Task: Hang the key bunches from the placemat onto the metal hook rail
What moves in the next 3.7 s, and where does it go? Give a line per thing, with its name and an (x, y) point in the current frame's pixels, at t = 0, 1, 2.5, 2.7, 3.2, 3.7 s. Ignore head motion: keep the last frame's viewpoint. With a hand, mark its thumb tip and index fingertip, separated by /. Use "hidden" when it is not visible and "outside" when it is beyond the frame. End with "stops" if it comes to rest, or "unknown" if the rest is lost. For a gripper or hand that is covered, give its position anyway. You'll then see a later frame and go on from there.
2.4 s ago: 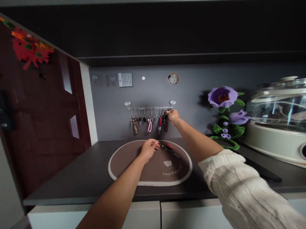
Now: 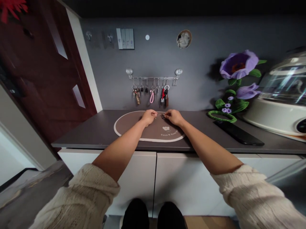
black and silver key bunch: (164, 117) (161, 116) (165, 112) (164, 110) (175, 92) (173, 92)
left hand: (157, 115)/(158, 114) (159, 112)/(160, 113) (164, 111)/(162, 110) stops
right hand: (165, 117)/(164, 116) (163, 112)/(163, 114) (166, 107)/(166, 109) (168, 103)/(168, 106) (176, 86)/(176, 88) (176, 84)/(176, 85)

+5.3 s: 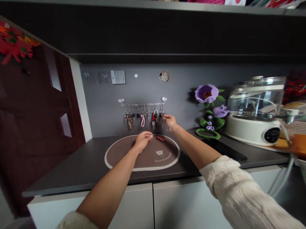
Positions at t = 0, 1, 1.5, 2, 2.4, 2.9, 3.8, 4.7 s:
key with red tag: (161, 138) (160, 138) (157, 138) (153, 138) (154, 138) (153, 137) (157, 131) (165, 112)
right hand: (162, 118)/(162, 116) (159, 136)/(157, 137) (158, 134)/(158, 135) (155, 131)/(155, 133) (154, 130)/(153, 131) (153, 130)/(153, 130) (158, 127)/(159, 128) (166, 109)/(165, 109)

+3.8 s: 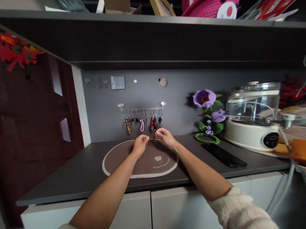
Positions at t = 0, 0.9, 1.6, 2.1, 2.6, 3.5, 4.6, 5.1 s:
key bunch with brown fob: (128, 126) (128, 126) (128, 126) (128, 126) (128, 126) (128, 126) (128, 120) (129, 119)
key with red tag: (155, 136) (163, 116) (163, 118) (163, 119) (161, 120) (161, 120) (161, 117) (162, 115)
left hand: (149, 137)/(149, 138) (149, 140)/(149, 142) (149, 140)/(149, 143) (148, 140)/(148, 142) (148, 140)/(148, 140) (137, 163)/(126, 138) (138, 119)/(130, 118) (139, 116)/(131, 117)
right hand: (157, 131)/(158, 133) (164, 114)/(164, 114) (163, 115)/(163, 116) (163, 116)/(163, 118) unknown

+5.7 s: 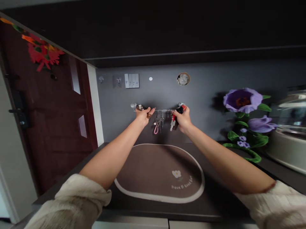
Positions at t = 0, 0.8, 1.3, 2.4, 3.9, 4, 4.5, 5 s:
key bunch with brown fob: (140, 108) (134, 160) (135, 163) (137, 161) stops
black-headed key: (143, 136) (138, 160) (142, 161) stops
keys with pink loop strap: (156, 128) (156, 128) (156, 128) (155, 163) stops
key bunch with bright red fob: (173, 121) (166, 164) stops
key ring with dark leather fob: (178, 111) (176, 164) stops
black and silver key bunch: (181, 109) (185, 165) stops
key with red tag: (184, 107) (178, 151) stops
left hand: (151, 109)/(142, 105) (141, 151)/(139, 153) (139, 150)/(139, 156) (139, 145)/(137, 146) (134, 138)/(135, 140) (135, 141)/(136, 142) (136, 147)/(138, 148) (138, 148)/(139, 148)
right hand: (174, 112)/(181, 106) (164, 144)/(170, 138) (158, 124)/(161, 123) (153, 155)/(155, 153) (144, 137)/(143, 137) (143, 140)/(142, 140) (146, 151)/(144, 151) (145, 150)/(143, 149)

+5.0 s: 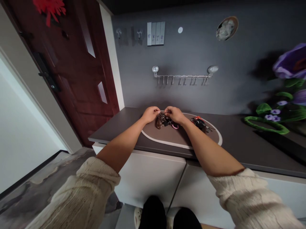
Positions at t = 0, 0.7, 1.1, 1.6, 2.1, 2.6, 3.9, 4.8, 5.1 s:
key bunch with brown fob: (158, 122) (158, 120) (159, 121) (162, 118) (163, 117) (164, 115) (160, 95) stops
left hand: (160, 112)/(161, 113) (162, 109)/(163, 109) (162, 110)/(162, 112) (160, 105)/(160, 107) (161, 104)/(161, 106) (155, 101)/(156, 104) (152, 101)/(153, 104) (155, 109)/(156, 111) (156, 112)/(157, 114)
right hand: (166, 115)/(165, 114) (163, 109)/(164, 109) (164, 109)/(164, 108) (164, 107)/(164, 106) (164, 106)/(164, 107) (165, 103)/(165, 105) (161, 85)/(160, 87) (163, 107)/(163, 108) (161, 118)/(163, 118)

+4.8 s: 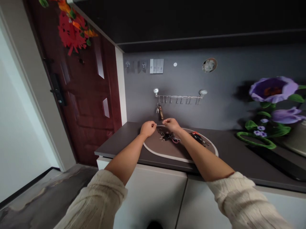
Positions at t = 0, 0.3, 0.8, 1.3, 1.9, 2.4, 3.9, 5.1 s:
small bunch of metal keys: (163, 135) (163, 135) (162, 134) (162, 134) (161, 133) (160, 132) (160, 124) (161, 108)
left hand: (156, 124)/(156, 126) (157, 127)/(157, 129) (156, 128)/(157, 129) (156, 129)/(157, 130) (155, 128)/(156, 129) (158, 126)/(159, 125) (160, 120)/(159, 120) (158, 122)/(158, 122)
right hand: (163, 123)/(163, 124) (161, 133)/(163, 133) (161, 132)/(161, 132) (160, 131)/(160, 131) (160, 132)/(161, 132) (160, 129)/(162, 129) (163, 120)/(163, 121) (164, 104)/(164, 103)

